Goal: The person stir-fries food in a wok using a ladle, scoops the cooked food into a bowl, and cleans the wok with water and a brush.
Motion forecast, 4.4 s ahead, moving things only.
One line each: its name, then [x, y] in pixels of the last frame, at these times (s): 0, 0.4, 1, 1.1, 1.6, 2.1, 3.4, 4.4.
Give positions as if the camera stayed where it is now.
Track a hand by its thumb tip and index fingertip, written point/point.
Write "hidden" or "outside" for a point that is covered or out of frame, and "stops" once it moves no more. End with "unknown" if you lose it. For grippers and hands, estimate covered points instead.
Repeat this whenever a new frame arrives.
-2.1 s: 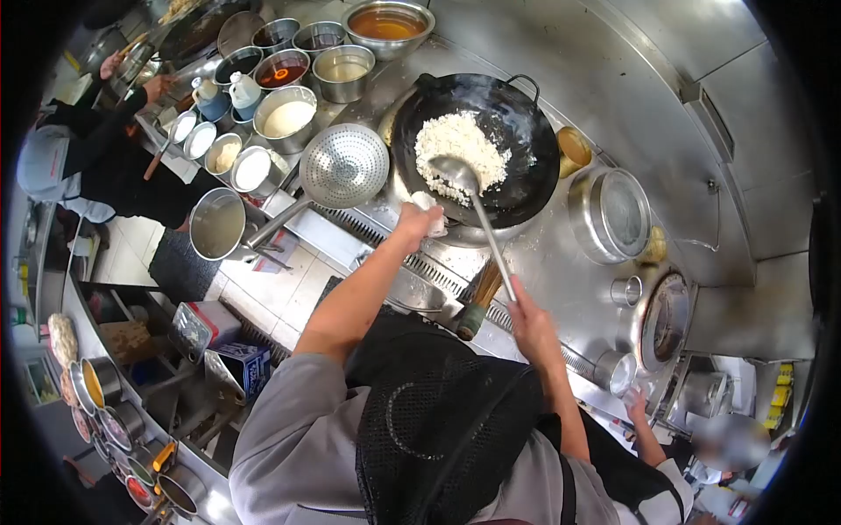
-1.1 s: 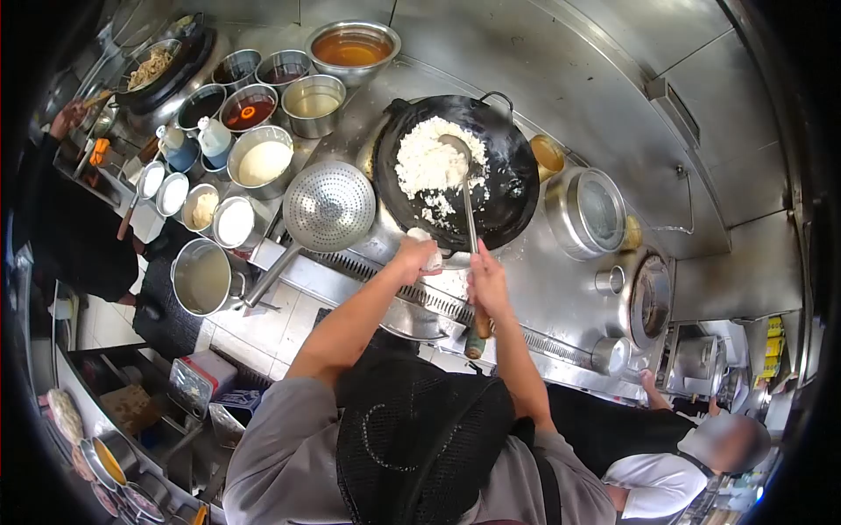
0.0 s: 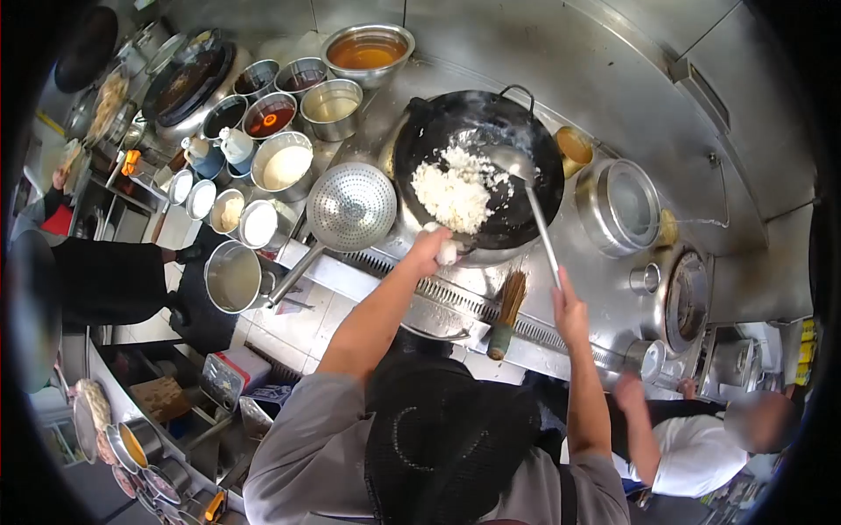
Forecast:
black wok: [480, 169] [473, 213] [478, 206] [467, 234] [479, 203] [479, 169] stops
steel ladle with wooden handle: [539, 217] [521, 301] [507, 292] [513, 323] [524, 263] [603, 183] [527, 161] [527, 147]
white cloth: [443, 245] [445, 307] [443, 295] [432, 339] [443, 308] [455, 254] [448, 254] [446, 253]
white rice: [455, 189] [467, 211] [462, 212] [460, 226] [484, 179] [519, 175] [476, 151] [457, 145]
left hand: [449, 231]/[449, 231] [454, 275]/[458, 272] [445, 290]/[447, 290] [444, 310]/[448, 308] [449, 290]/[447, 281] [460, 241]/[459, 236] [453, 246]/[448, 242] [451, 241]/[448, 235]
right hand: [554, 289]/[558, 270] [586, 352]/[578, 331] [564, 357]/[558, 332] [580, 364]/[570, 338] [552, 310]/[535, 298] [659, 131]/[646, 151] [560, 119]/[564, 148] [566, 103]/[565, 126]

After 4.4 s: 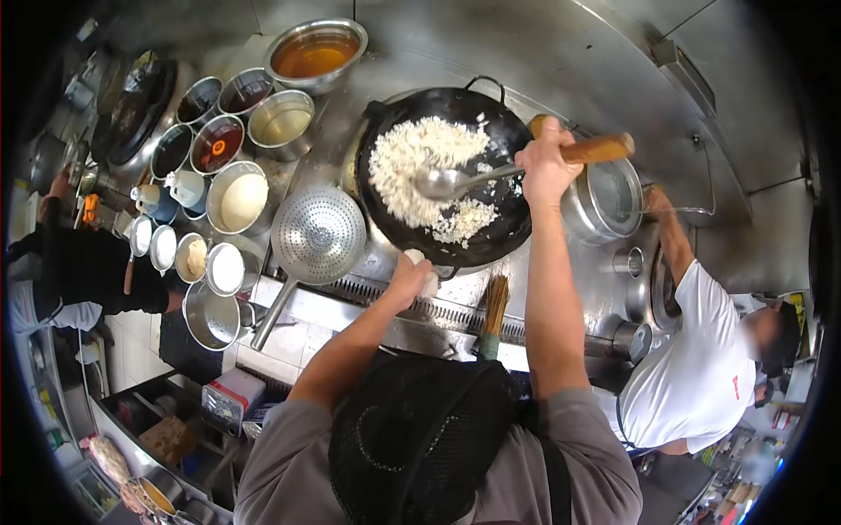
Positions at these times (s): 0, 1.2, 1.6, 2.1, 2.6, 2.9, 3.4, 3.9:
steel ladle with wooden handle: [507, 169] [466, 229] [505, 197] [551, 187] [497, 157] [508, 146] [486, 156] [464, 178]
white rice: [426, 173] [438, 197] [448, 187] [436, 173] [440, 186] [448, 195] [456, 195] [462, 219]
right hand: [553, 116]/[551, 143] [455, 204]/[476, 228] [531, 163]/[533, 192] [594, 143]/[587, 166] [519, 105]/[524, 134] [500, 93]/[504, 129] [497, 113]/[506, 140] [427, 173]/[455, 185]

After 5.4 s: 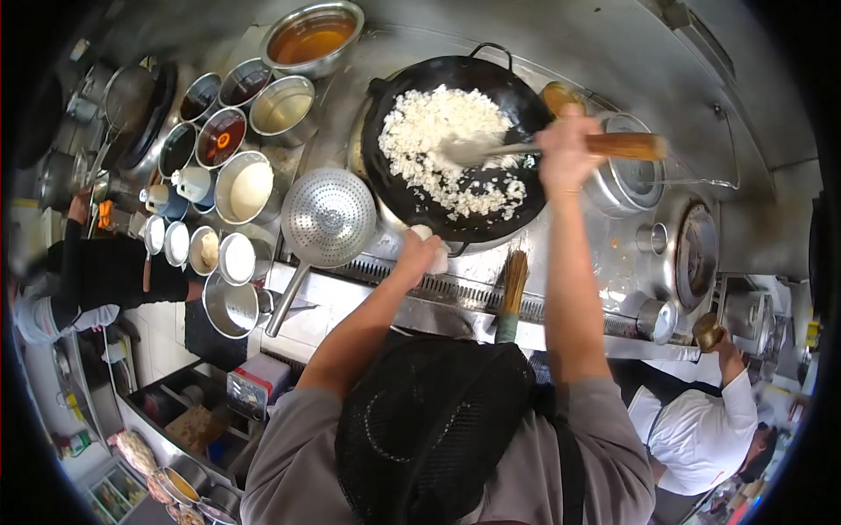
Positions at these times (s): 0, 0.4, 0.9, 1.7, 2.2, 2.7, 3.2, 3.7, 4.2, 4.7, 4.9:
steel ladle with wooden handle: [530, 147] [529, 126] [490, 123] [517, 168] [592, 173] [541, 123] [513, 114] [528, 235] [505, 261] [496, 252] [511, 237]
white cloth: [431, 247] [430, 247] [429, 245] [429, 247] [430, 248] [429, 249] [425, 248] [413, 237] [417, 240] stops
white rice: [444, 144] [441, 152] [448, 169] [462, 161] [463, 146] [454, 151] [459, 162] [496, 207] [485, 204] [478, 199] [472, 193]
right hand: [579, 102]/[575, 128] [569, 81]/[572, 111] [501, 66]/[510, 93] [536, 134]/[544, 167] [612, 118]/[607, 146] [574, 75]/[570, 95] [527, 65]/[527, 93] [527, 222]/[528, 231] [521, 281]/[509, 259] [492, 315]/[510, 277] [500, 306]/[521, 272]

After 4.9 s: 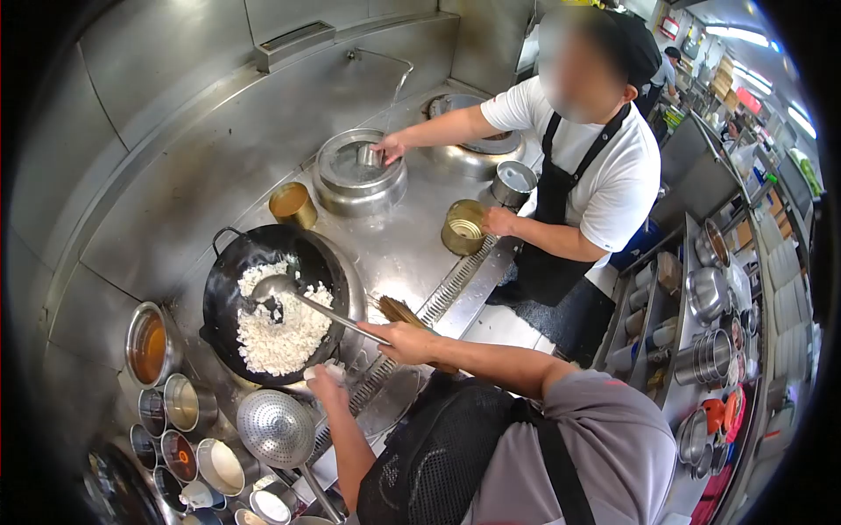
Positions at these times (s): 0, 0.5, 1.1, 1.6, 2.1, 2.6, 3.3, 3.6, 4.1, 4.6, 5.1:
steel ladle with wooden handle: [328, 312] [336, 292] [303, 313] [287, 324] [301, 336] [336, 294] [303, 281] [294, 323] [287, 326] [312, 341] [321, 342]
white rice: [281, 325] [285, 323] [282, 328] [271, 336] [278, 335] [267, 339] [257, 331] [261, 331] [263, 344] [262, 351] [258, 336]
right hand: [382, 344]/[360, 317] [364, 323]/[356, 295] [328, 330]/[316, 311] [323, 336]/[309, 319] [352, 335]/[325, 330] [408, 273]/[376, 278] [349, 291]/[327, 273] [335, 337]/[322, 316] [332, 327]/[314, 310] [387, 356]/[364, 339] [381, 348]/[360, 335]

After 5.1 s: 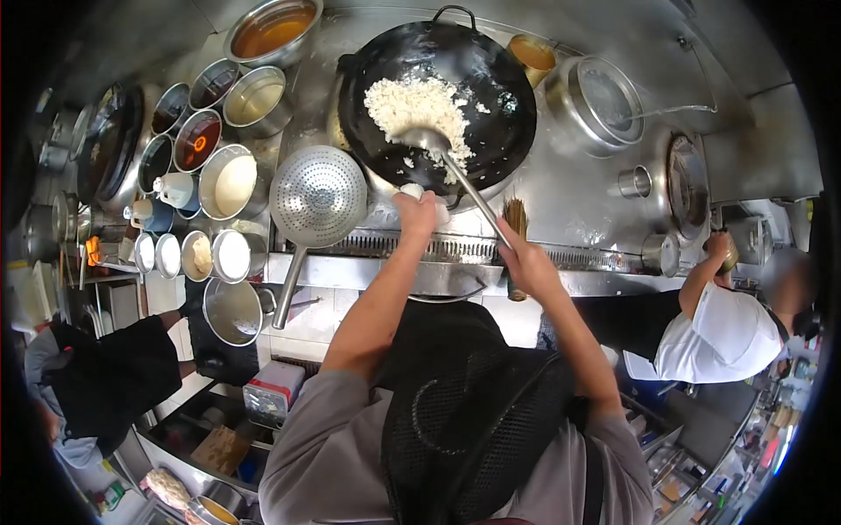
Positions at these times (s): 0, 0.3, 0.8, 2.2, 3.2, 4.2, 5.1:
steel ladle with wooden handle: [467, 185] [524, 209] [494, 156] [451, 139] [468, 179] [509, 135] [535, 170]
white rice: [418, 115] [419, 109] [412, 95] [392, 128] [410, 129] [411, 123] [432, 126]
right hand: [508, 250]/[505, 220] [578, 256]/[564, 225] [503, 208]/[515, 181] [491, 197]/[488, 169] [514, 250]/[512, 220] [530, 190]/[533, 168] [594, 202]/[572, 169]

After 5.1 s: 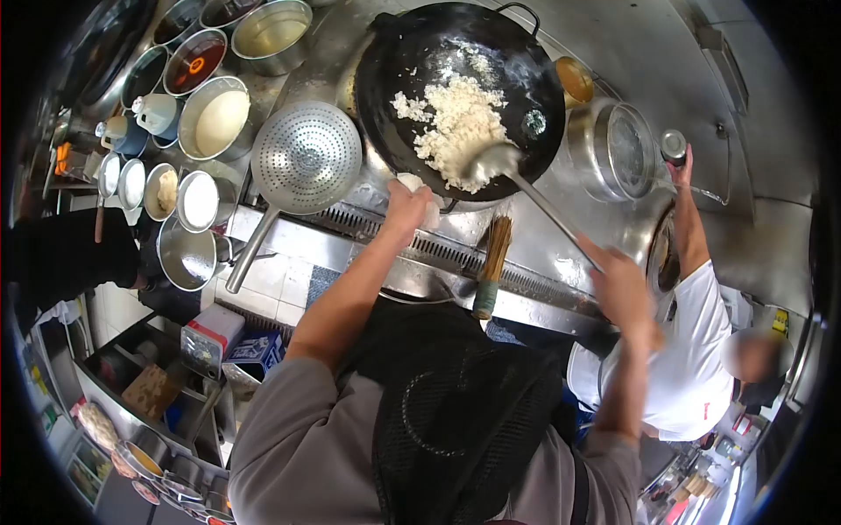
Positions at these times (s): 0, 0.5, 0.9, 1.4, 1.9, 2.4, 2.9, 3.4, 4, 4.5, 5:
steel ladle with wooden handle: [548, 210] [526, 150] [490, 132] [494, 97] [520, 121] [549, 200] [522, 183] [547, 147] [485, 136] [477, 171] [460, 191]
white rice: [459, 126] [433, 91] [427, 88] [425, 96] [426, 98] [452, 131] [444, 111] [437, 98] [438, 104] [423, 128] [437, 118]
right hand: [593, 262]/[586, 225] [551, 214]/[554, 186] [497, 188]/[508, 168] [520, 171]/[522, 138] [535, 191]/[538, 159] [595, 264]/[589, 233] [576, 251]/[569, 219] [549, 214]/[561, 188] [485, 180]/[498, 160] [476, 263]/[488, 232] [476, 270]/[483, 241]

